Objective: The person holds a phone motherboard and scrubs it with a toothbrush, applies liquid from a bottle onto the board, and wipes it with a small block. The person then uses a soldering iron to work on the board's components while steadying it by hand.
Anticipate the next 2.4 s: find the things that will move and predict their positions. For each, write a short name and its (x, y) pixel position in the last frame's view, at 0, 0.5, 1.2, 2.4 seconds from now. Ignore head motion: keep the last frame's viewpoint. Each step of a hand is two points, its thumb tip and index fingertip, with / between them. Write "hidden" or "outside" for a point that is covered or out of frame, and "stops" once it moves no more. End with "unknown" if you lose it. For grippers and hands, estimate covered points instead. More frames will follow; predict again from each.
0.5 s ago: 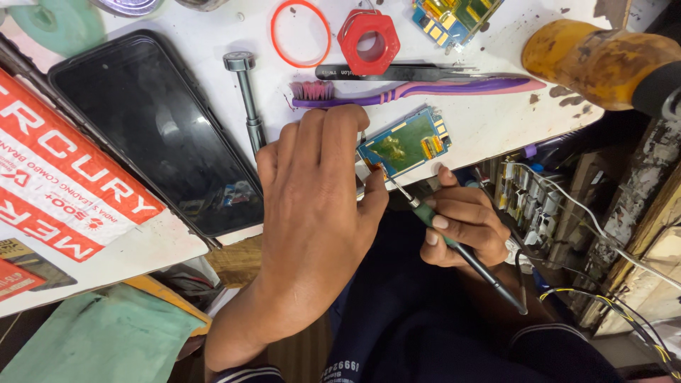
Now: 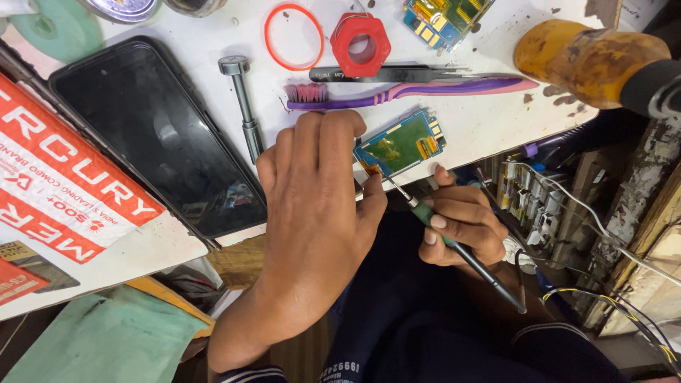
left hand: (373, 182)/(361, 127) (374, 183)/(360, 130) (369, 197)/(363, 132) (369, 197)/(363, 132)

